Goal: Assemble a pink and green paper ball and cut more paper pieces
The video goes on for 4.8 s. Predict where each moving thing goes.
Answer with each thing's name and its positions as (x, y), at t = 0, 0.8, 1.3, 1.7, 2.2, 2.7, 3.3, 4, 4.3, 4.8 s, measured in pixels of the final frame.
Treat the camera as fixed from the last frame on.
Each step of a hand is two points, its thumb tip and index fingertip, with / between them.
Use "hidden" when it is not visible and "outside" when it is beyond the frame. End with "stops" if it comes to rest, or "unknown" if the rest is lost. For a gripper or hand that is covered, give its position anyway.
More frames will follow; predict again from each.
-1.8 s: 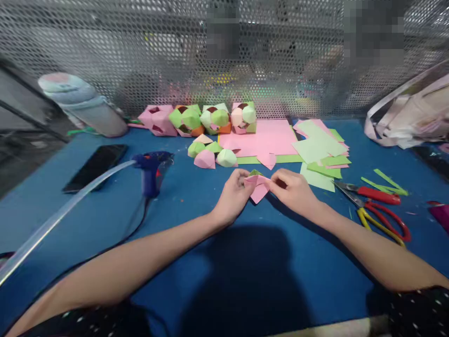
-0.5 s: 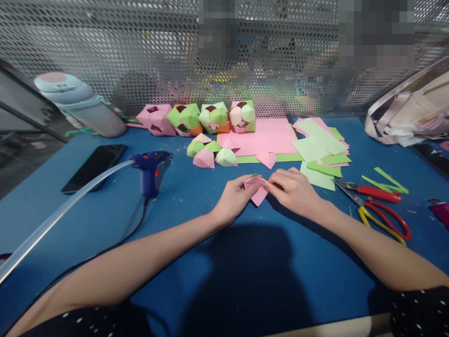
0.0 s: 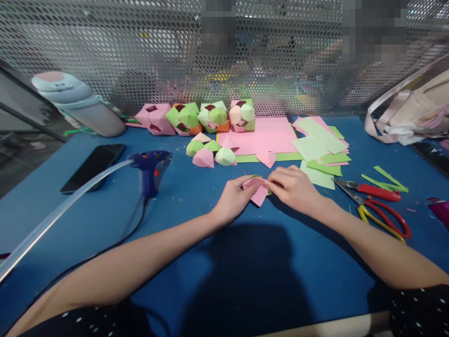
folded pink and green paper piece: (258, 190) (261, 194) (263, 194) (263, 194) (264, 185) (267, 188) (265, 194) (259, 185) (261, 192) (256, 189)
left hand: (262, 184)/(267, 181) (261, 186)/(260, 188) (263, 186)/(256, 192) (264, 187)/(254, 193) (264, 182)/(269, 180) (265, 184)/(269, 181) (266, 186)/(265, 191) (260, 179)/(260, 180) (260, 186)/(264, 185) (257, 185)/(255, 184)

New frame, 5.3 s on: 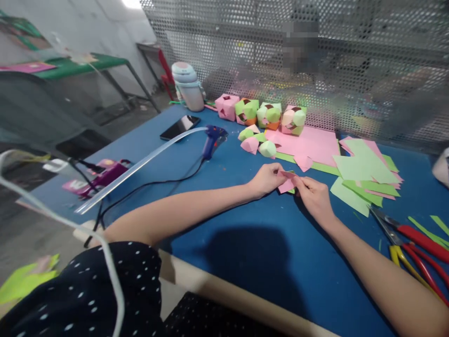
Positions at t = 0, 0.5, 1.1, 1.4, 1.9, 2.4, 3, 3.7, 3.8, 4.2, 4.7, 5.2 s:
folded pink and green paper piece: (288, 182) (271, 188) (236, 222) (212, 214) (222, 172) (224, 172) (227, 173) (228, 174) (228, 174) (228, 172) (228, 172) (226, 176)
blue hot glue gun: (214, 138) (214, 138) (213, 136) (237, 141) (250, 162) (238, 171) (243, 173) (241, 173) (240, 172) (242, 171) (240, 172) (256, 164)
left hand: (289, 179)/(283, 179) (267, 186)/(264, 186) (230, 214)/(235, 212) (213, 210)/(207, 210) (221, 174)/(219, 170) (225, 170)/(231, 167) (226, 173)/(233, 170) (228, 173)/(234, 172) (228, 173)/(234, 172) (227, 173)/(234, 170) (227, 172)/(235, 168) (229, 178)/(232, 174)
right hand: (295, 179)/(296, 194) (292, 164)/(288, 165) (206, 142)/(215, 141) (231, 148)/(230, 150) (247, 174)/(249, 173) (243, 182)/(245, 182) (246, 181)/(250, 184) (246, 182)/(249, 184) (246, 183)/(250, 184) (247, 181)/(251, 184) (247, 182)/(252, 185) (256, 171)/(261, 170)

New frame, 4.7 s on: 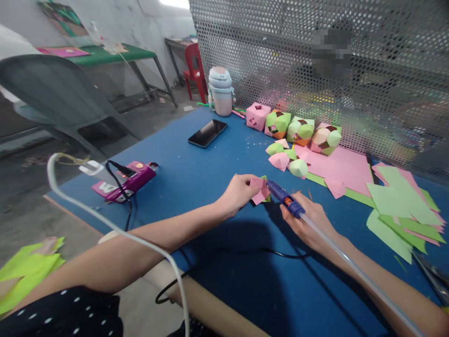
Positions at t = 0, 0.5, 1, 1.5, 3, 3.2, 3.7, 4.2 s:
folded pink and green paper piece: (260, 189) (261, 196) (270, 212) (278, 227) (276, 233) (276, 237) (277, 218) (278, 223)
blue hot glue gun: (285, 198) (293, 186) (297, 191) stops
left hand: (259, 190)/(267, 186) (264, 199)/(267, 194) (275, 215)/(277, 210) (277, 224)/(277, 220) (280, 219)/(276, 220) (280, 221)/(277, 222) (272, 210)/(267, 211) (274, 216)/(269, 213)
right hand: (285, 207)/(289, 210) (290, 193)/(291, 190) (311, 216)/(318, 222) (282, 218)/(285, 223) (282, 222)/(281, 219) (283, 221)/(281, 228) (284, 217)/(287, 216) (286, 214)/(287, 219)

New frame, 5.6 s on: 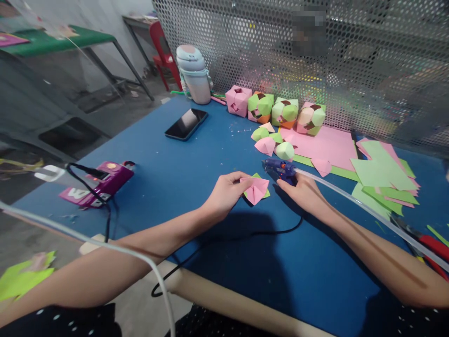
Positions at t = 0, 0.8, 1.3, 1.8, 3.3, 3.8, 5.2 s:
folded pink and green paper piece: (256, 189) (252, 187) (252, 187) (252, 189) (253, 187) (260, 197) (269, 214)
blue hot glue gun: (281, 171) (279, 189) (277, 190) (276, 191) (285, 176) stops
left hand: (255, 181)/(255, 183) (251, 177)/(251, 183) (250, 177)/(252, 183) (251, 178)/(252, 184) (251, 178)/(253, 181) (259, 187)/(260, 191) (270, 205)/(271, 206)
right hand: (279, 179)/(280, 173) (277, 198)/(281, 197) (277, 199)/(281, 199) (277, 200)/(281, 201) (283, 181)/(286, 182) (295, 196)/(306, 204) (274, 205)/(276, 207)

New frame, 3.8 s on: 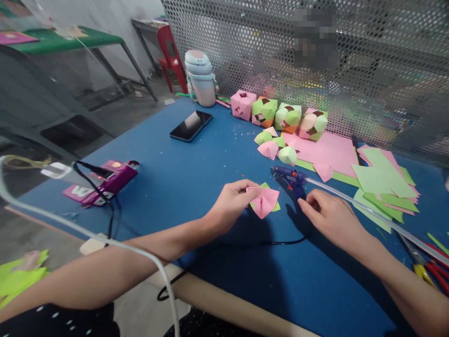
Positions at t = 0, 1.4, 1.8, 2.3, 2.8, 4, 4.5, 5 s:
folded pink and green paper piece: (264, 200) (272, 217) (270, 219) (270, 225) (272, 212) (269, 214) (260, 195) (256, 193)
blue hot glue gun: (290, 180) (290, 180) (290, 180) (290, 180) (290, 180) (290, 180) (292, 180) (288, 195)
left hand: (262, 190)/(264, 194) (273, 209)/(274, 209) (275, 207)/(273, 211) (268, 212)/(267, 216) (269, 206)/(266, 204) (276, 205)/(274, 204) (263, 188)/(261, 187) (258, 188)/(257, 188)
right hand: (298, 200)/(308, 208) (277, 208)/(279, 211) (276, 209)/(276, 208) (278, 209)/(274, 216) (281, 204)/(279, 213) (278, 206)/(276, 209) (291, 188)/(296, 184) (286, 203)/(289, 203)

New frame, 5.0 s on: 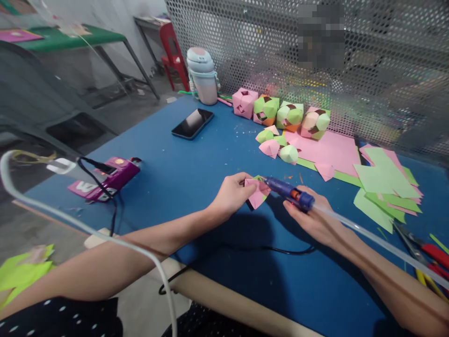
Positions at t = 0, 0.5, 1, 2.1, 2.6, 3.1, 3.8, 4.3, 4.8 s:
blue hot glue gun: (289, 193) (282, 198) (284, 199) (285, 197) (291, 195) (287, 198) (289, 198) (288, 199) (291, 196)
right hand: (287, 201)/(289, 201) (284, 207)/(285, 207) (284, 207)/(286, 207) (285, 206)/(290, 209) (289, 204)/(295, 207) stops

